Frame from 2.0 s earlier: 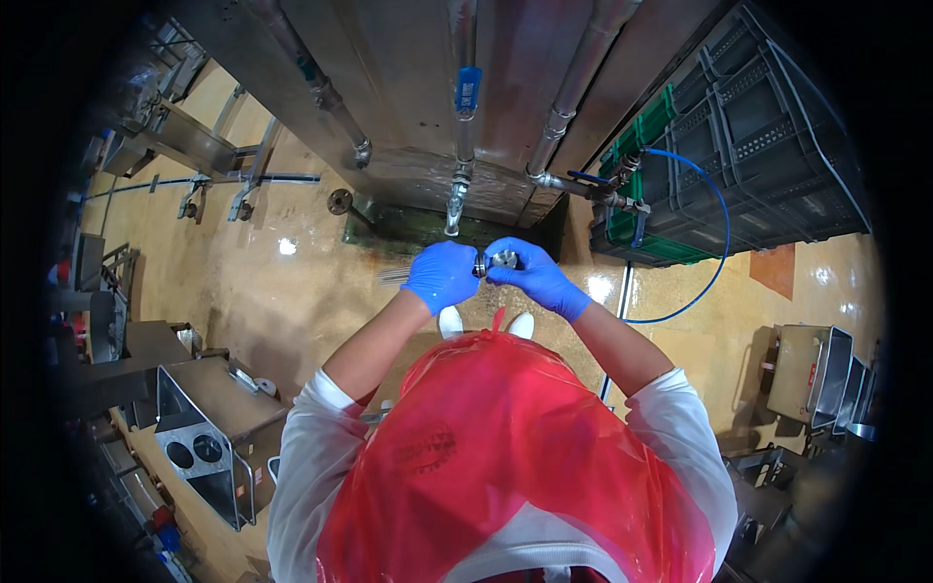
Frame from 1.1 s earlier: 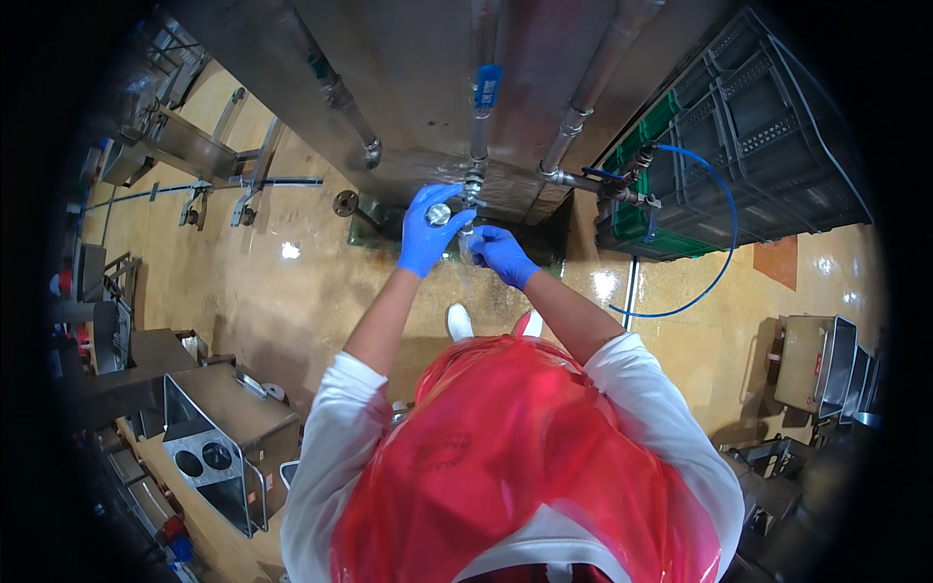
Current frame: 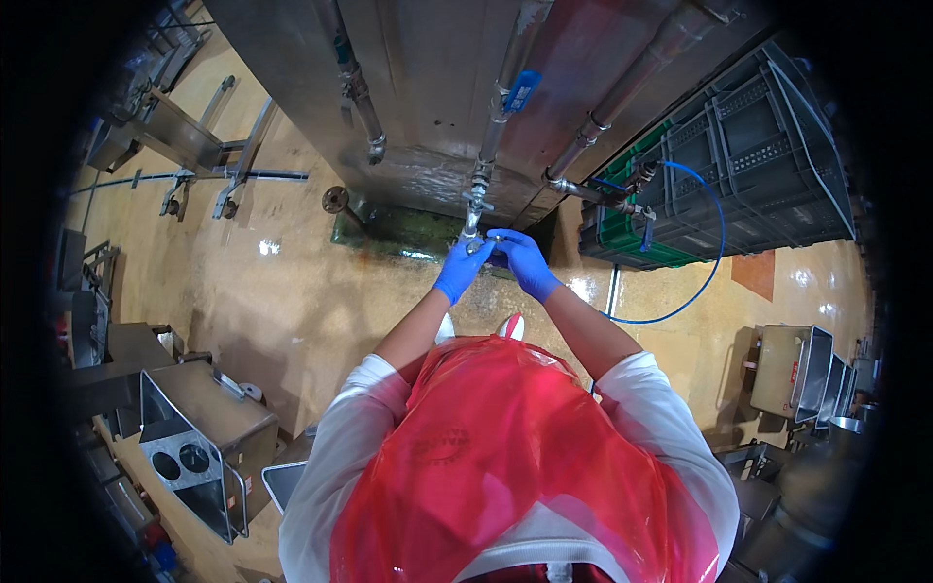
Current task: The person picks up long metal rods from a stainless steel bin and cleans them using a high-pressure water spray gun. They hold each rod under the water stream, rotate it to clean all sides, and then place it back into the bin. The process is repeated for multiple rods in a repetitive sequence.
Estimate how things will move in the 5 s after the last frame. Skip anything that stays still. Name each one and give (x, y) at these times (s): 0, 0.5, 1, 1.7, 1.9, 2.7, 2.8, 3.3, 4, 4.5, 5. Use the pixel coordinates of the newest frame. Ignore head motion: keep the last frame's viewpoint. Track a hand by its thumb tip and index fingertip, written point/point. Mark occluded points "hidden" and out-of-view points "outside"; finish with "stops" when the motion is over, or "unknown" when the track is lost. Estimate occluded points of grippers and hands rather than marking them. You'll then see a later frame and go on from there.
multi-pronged steel rod assembly: (471, 248) (454, 267) (469, 211) (564, 304) (593, 296) (577, 198) (578, 199) (580, 202) (531, 271) (488, 302) (480, 309)
round steel threaded cap: (494, 242) (473, 253) (526, 269) (611, 282) (613, 266) hidden hidden hidden (539, 236) (491, 276) (482, 286)
spray gun with blue hose: (627, 321) (627, 321) (627, 321) (627, 321) (627, 321) (606, 319) (605, 316) (598, 312) (614, 309) (558, 283) (545, 292)
left hand: (489, 244)/(492, 249) (459, 233)/(463, 241) (491, 208)/(472, 209) (590, 288)/(586, 264) (610, 267)/(605, 241) (585, 196)/(581, 165) (583, 198)/(580, 164) (585, 201)/(584, 174) (536, 229)/(537, 222) (492, 258)/(492, 259) (486, 267)/(485, 270)
right hand: (495, 240)/(487, 233) (471, 243)/(466, 235) (525, 283)/(521, 260) (608, 296)/(619, 273) (612, 278)/(622, 258) (613, 332)/(604, 311) (614, 329)/(605, 307) (601, 324)/(599, 319) (612, 310)/(615, 311) (558, 285)/(562, 285) (543, 291)/(548, 290)

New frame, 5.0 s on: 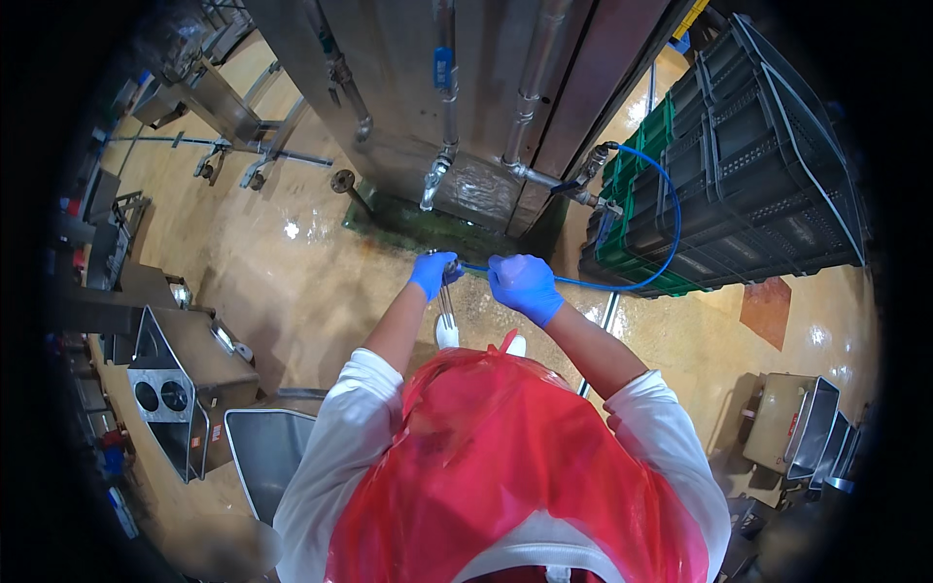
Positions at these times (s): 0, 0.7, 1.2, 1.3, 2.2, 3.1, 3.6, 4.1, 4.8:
multi-pronged steel rod assembly: (445, 291) (435, 280) (451, 249) (441, 248) (402, 254) (418, 262) (413, 261) (409, 255) (389, 245)
spray gun with blue hose: (494, 273) (515, 271) (521, 249) (529, 241) (505, 303) (464, 281) (464, 280) (469, 273) (495, 294)
left hand: (456, 252)/(455, 255) (453, 250)/(452, 252) (465, 253)/(459, 253) (458, 253)/(452, 252) (373, 229)/(394, 238) (397, 235)/(417, 247) (385, 230)/(405, 243) (379, 224)/(399, 234) (357, 216)/(367, 226)
right hand: (494, 272)/(500, 273) (517, 273)/(521, 274) (520, 261)/(523, 262) (539, 244)/(542, 247) (508, 311)/(512, 307) (465, 284)/(473, 284) (466, 280)/(473, 282) (471, 275)/(477, 276) (498, 302)/(501, 303)

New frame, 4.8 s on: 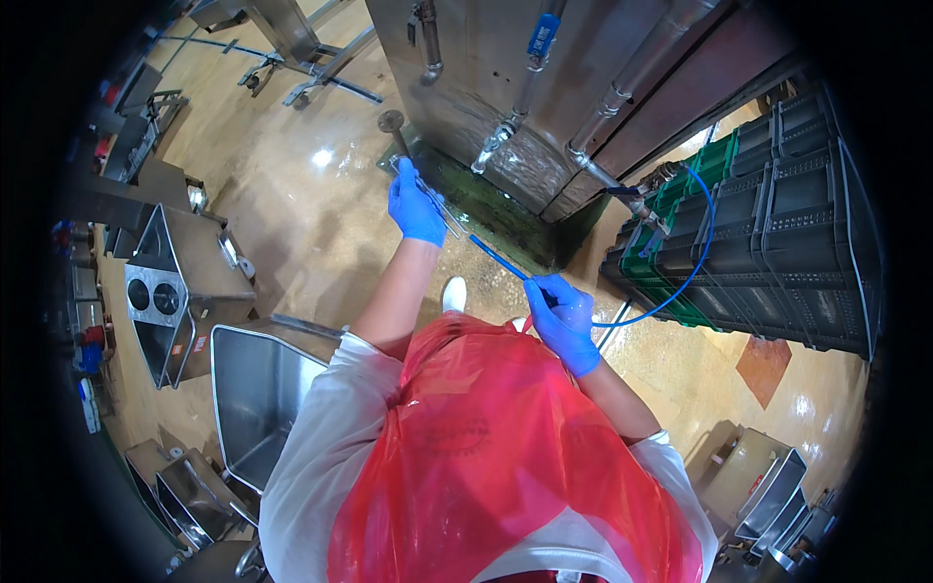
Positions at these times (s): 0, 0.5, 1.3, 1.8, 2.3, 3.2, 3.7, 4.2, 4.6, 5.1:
multi-pronged steel rod assembly: (430, 198) (443, 203) (411, 198) (418, 192) (434, 197) (445, 211) (436, 208) (389, 198) (416, 194) (414, 196)
spray gun with blue hose: (526, 278) (487, 251) (512, 257) (567, 283) (525, 278) (482, 250) (475, 249) (572, 292) (510, 275) (503, 264)
left hand: (404, 160)/(412, 173) (422, 166)/(430, 181) (385, 167)/(402, 176) (384, 151)/(410, 163) (400, 152)/(417, 170) (410, 170)/(437, 185) (400, 169)/(425, 178) (351, 173)/(377, 171) (383, 160)/(402, 172) (388, 162)/(404, 173)
right hand: (529, 288)/(531, 289) (491, 249)/(495, 250) (517, 260)/(520, 261) (570, 291)/(572, 294) (527, 285)/(531, 285) (488, 253)/(493, 257) (480, 248)/(486, 251) (573, 296)/(576, 299) (517, 285)/(520, 285) (504, 269)/(507, 267)

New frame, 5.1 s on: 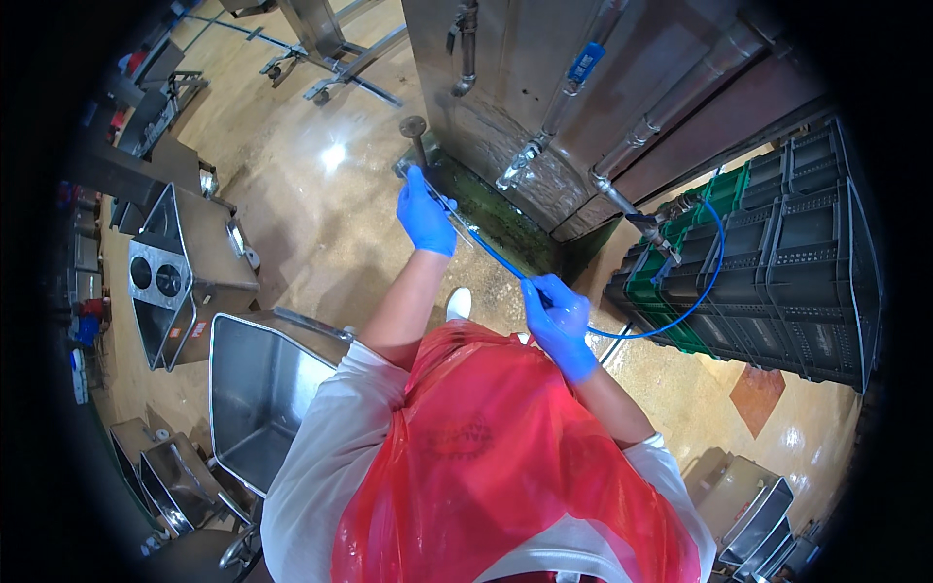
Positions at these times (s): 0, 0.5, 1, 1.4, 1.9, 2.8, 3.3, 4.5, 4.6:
multi-pronged steel rod assembly: (439, 204) (463, 215) (445, 209) (464, 217) (506, 227) (535, 302) (482, 274) (440, 236) (440, 235)
round steel threaded cap: hidden hidden hidden hidden hidden (557, 285) (527, 259) (488, 230) (489, 229)
spray gun with blue hose: (526, 280) (502, 249) (511, 264) (504, 247) (623, 352) (668, 369) stops
left hand: (416, 168)/(430, 181) (441, 180)/(453, 194) (423, 176)/(436, 191) (443, 184)/(453, 197) (513, 189)/(505, 205) (561, 300)/(567, 247) (504, 281)/(494, 274) (469, 247)/(468, 229) (469, 247)/(468, 229)
right hand: (523, 284)/(526, 283) (506, 260)/(511, 261) (511, 266)/(517, 269) (501, 251)/(505, 253) (615, 353)/(618, 358) (561, 299)/(563, 271) (526, 269)/(522, 242) (485, 249)/(482, 214) (484, 248)/(484, 213)

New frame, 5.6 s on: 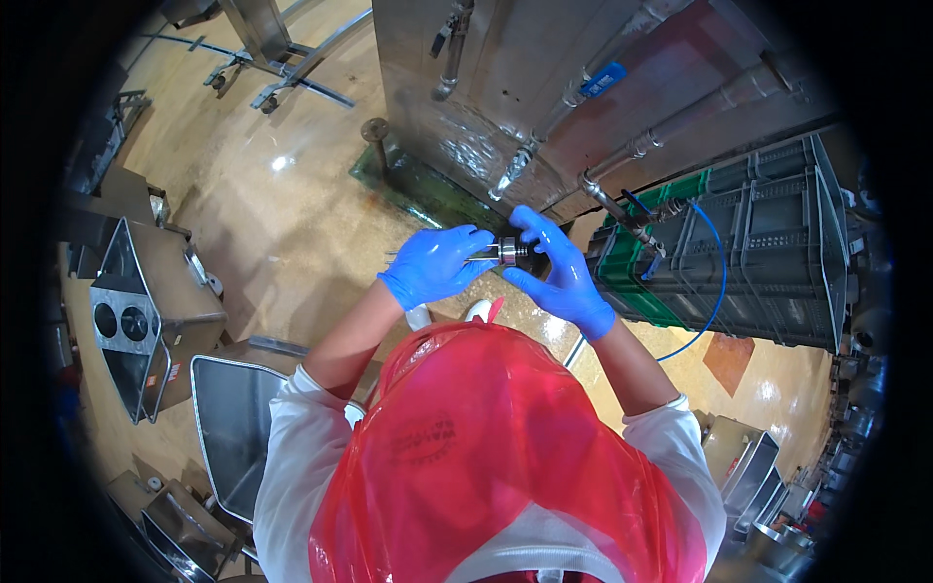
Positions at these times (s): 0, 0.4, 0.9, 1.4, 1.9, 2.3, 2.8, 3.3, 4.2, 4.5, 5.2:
multi-pronged steel rod assembly: (461, 254) (463, 251) (485, 255) (490, 252) (428, 268) (452, 247) (468, 239) (505, 251) (506, 231) (510, 221) (477, 226)
round steel threaded cap: (513, 251) (516, 247) (538, 254) (538, 251) (468, 275) (472, 259) (521, 250) (518, 243) (513, 231) (510, 217) hidden
left hand: (489, 267)/(487, 243) (493, 263)/(490, 239) (513, 269)/(511, 247) (515, 269)/(515, 247) (458, 291)/(448, 295) (466, 291)/(471, 288) (511, 262)/(502, 252) (519, 284)/(525, 279) (511, 268)/(512, 250) (504, 189)/(524, 167) (520, 186)/(510, 177)
right hand: (511, 267)/(520, 213) (520, 259)/(534, 210) (543, 249)/(549, 206) (539, 280)/(547, 224) (457, 281)/(490, 269) (457, 261)/(490, 260) (511, 243)/(531, 241) (519, 260)/(543, 250) (502, 236)/(515, 228) (499, 216)/(505, 213) (479, 185)/(479, 185)

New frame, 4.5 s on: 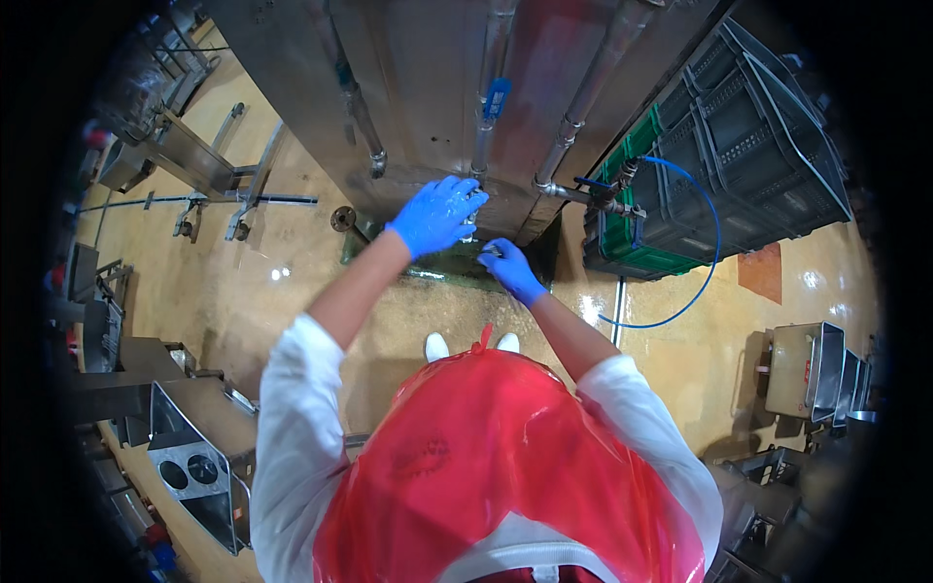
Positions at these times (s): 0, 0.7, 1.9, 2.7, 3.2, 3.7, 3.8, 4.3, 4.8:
multi-pronged steel rod assembly: (493, 252) (462, 270) hidden hidden (150, 306) (99, 330) stops
round steel threaded cap: (491, 249) hidden hidden hidden (158, 299) (105, 328) (103, 330) (103, 339) (103, 338)
multi-pronged steel rod assembly: hidden hidden hidden (99, 336) (99, 336) (102, 343) (101, 345) (93, 363) (107, 307)
left hand: (470, 231)/(478, 202) (484, 220)/(473, 216) (348, 336)/(343, 327) (223, 381)/(228, 384) (134, 339)/(138, 340) (122, 335)/(125, 337) (120, 337)/(123, 338) (122, 362)/(125, 362) (145, 319)/(148, 316)
right hand: (482, 253)/(486, 247) (450, 233)/(450, 233) (555, 319)/(560, 314) (296, 282)/(299, 273) (173, 297)/(171, 295) (119, 321)/(115, 320) (116, 325)/(113, 323) (115, 333)/(112, 330) (131, 287)/(134, 284)

